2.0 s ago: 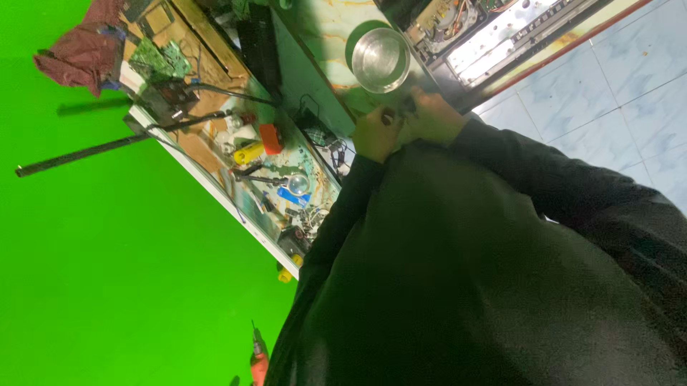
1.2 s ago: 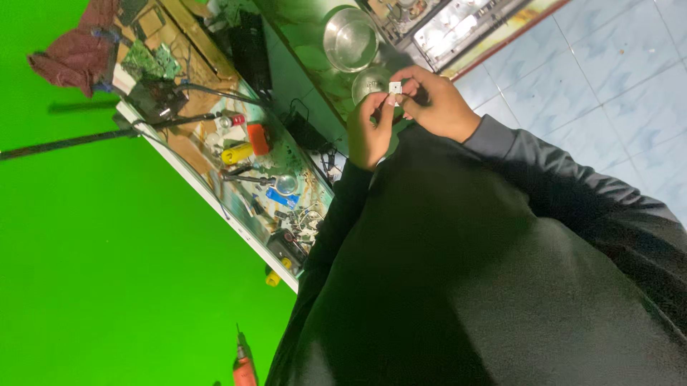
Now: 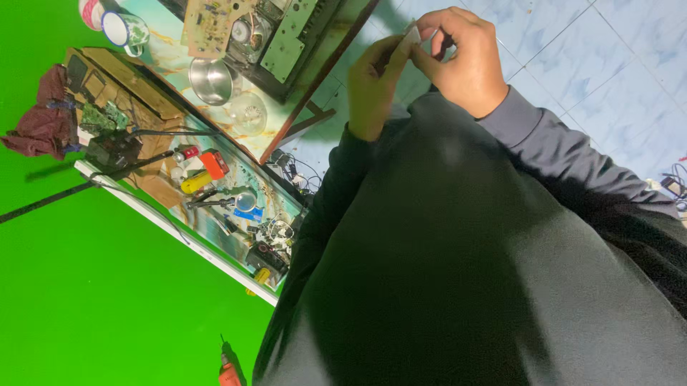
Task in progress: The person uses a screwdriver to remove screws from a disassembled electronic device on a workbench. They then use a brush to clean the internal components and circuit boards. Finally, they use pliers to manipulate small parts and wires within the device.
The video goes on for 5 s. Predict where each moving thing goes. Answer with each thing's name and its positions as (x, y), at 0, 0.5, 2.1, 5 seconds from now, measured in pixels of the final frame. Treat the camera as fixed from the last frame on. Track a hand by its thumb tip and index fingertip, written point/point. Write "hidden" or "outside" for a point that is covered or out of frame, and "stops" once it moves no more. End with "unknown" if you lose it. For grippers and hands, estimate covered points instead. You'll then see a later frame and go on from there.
small square silver-white component: (413, 34) outside hidden hidden
left hand: (402, 48)/(407, 37) outside outside unknown
right hand: (416, 51)/(422, 34) outside outside unknown

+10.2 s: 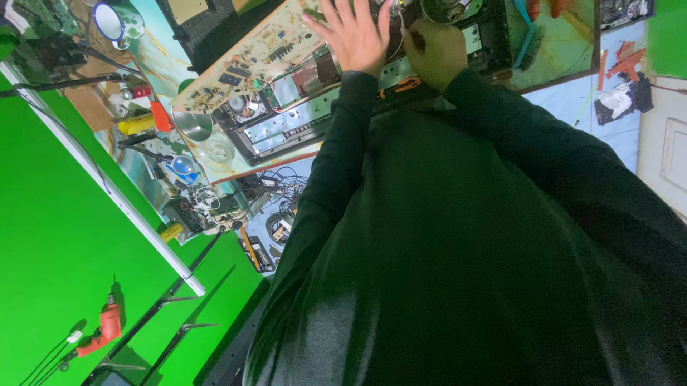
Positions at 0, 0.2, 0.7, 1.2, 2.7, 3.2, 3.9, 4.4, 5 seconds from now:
left hand: outside (385, 4)/outside (383, 8)/outside (379, 8)/outside (388, 11)/outside (376, 48)/(361, 29) (340, 206)/(340, 202) (370, 259)/(370, 255) (396, 306)/(395, 299)
right hand: (403, 34)/(412, 38) (402, 36)/(412, 40) (403, 39)/(413, 45) (405, 23)/(408, 22) (401, 16)/(405, 16) (400, 55)/(405, 49) (370, 214)/(374, 208) (423, 274)/(425, 268) (445, 319)/(445, 315)

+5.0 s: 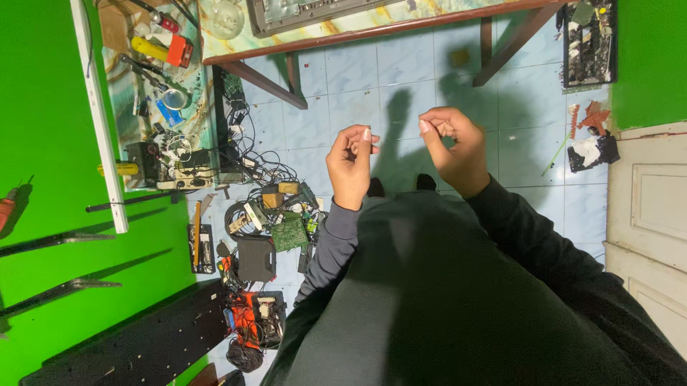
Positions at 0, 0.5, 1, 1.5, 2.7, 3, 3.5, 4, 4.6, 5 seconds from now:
left hand: (367, 135)/(367, 132) (344, 123)/(347, 126) (324, 103)/(324, 100) (362, 20)/(363, 20) outside outside outside outside stops
right hand: (424, 126)/(425, 121) (406, 119)/(409, 117) (380, 100)/(381, 95) (400, 11)/(406, 11) outside outside outside outside outside outside

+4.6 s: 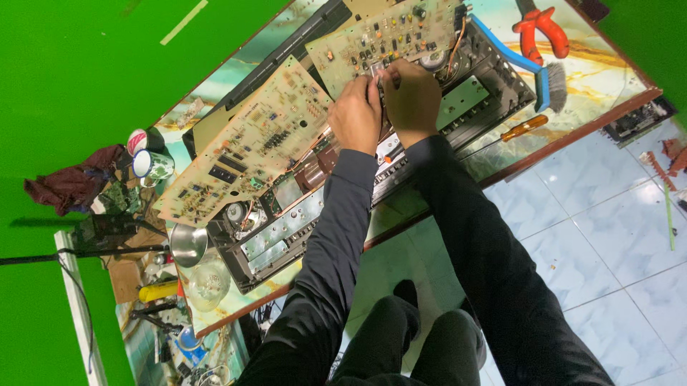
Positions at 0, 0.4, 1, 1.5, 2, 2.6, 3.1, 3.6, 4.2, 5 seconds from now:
left hand: (373, 80)/(368, 83) (371, 81)/(368, 84) (372, 79)/(366, 81) (370, 77)/(364, 76) (371, 76)/(364, 76) (371, 75)/(365, 76) (371, 75)/(365, 77) (367, 84)/(365, 83) (362, 115)/(359, 125) outside
right hand: (381, 71)/(390, 75) (380, 68)/(392, 74) (381, 69)/(390, 76) (381, 67)/(389, 76) (383, 68)/(391, 78) (383, 67)/(389, 76) (382, 67)/(389, 75) (388, 70)/(390, 78) (397, 107)/(400, 102) outside

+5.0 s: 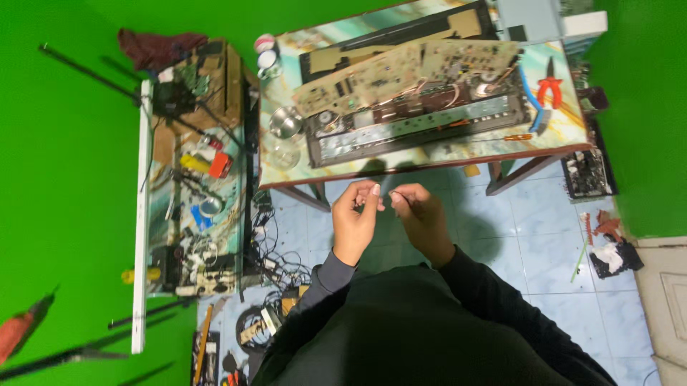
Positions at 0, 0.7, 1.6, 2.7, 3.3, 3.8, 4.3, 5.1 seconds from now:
left hand: (377, 190)/(377, 190) (267, 231)/(269, 229) (223, 179)/(228, 179) (277, 153)/(279, 147) (286, 158)/(292, 154) (284, 150)/(290, 148) (285, 152)/(291, 153) (279, 152)/(285, 153)
right hand: (394, 199)/(394, 194) (286, 221)/(286, 220) (246, 171)/(247, 165) (295, 171)/(298, 166) (307, 181)/(312, 185) (292, 156)/(294, 153) (295, 160)/(298, 155) (293, 167)/(299, 165)

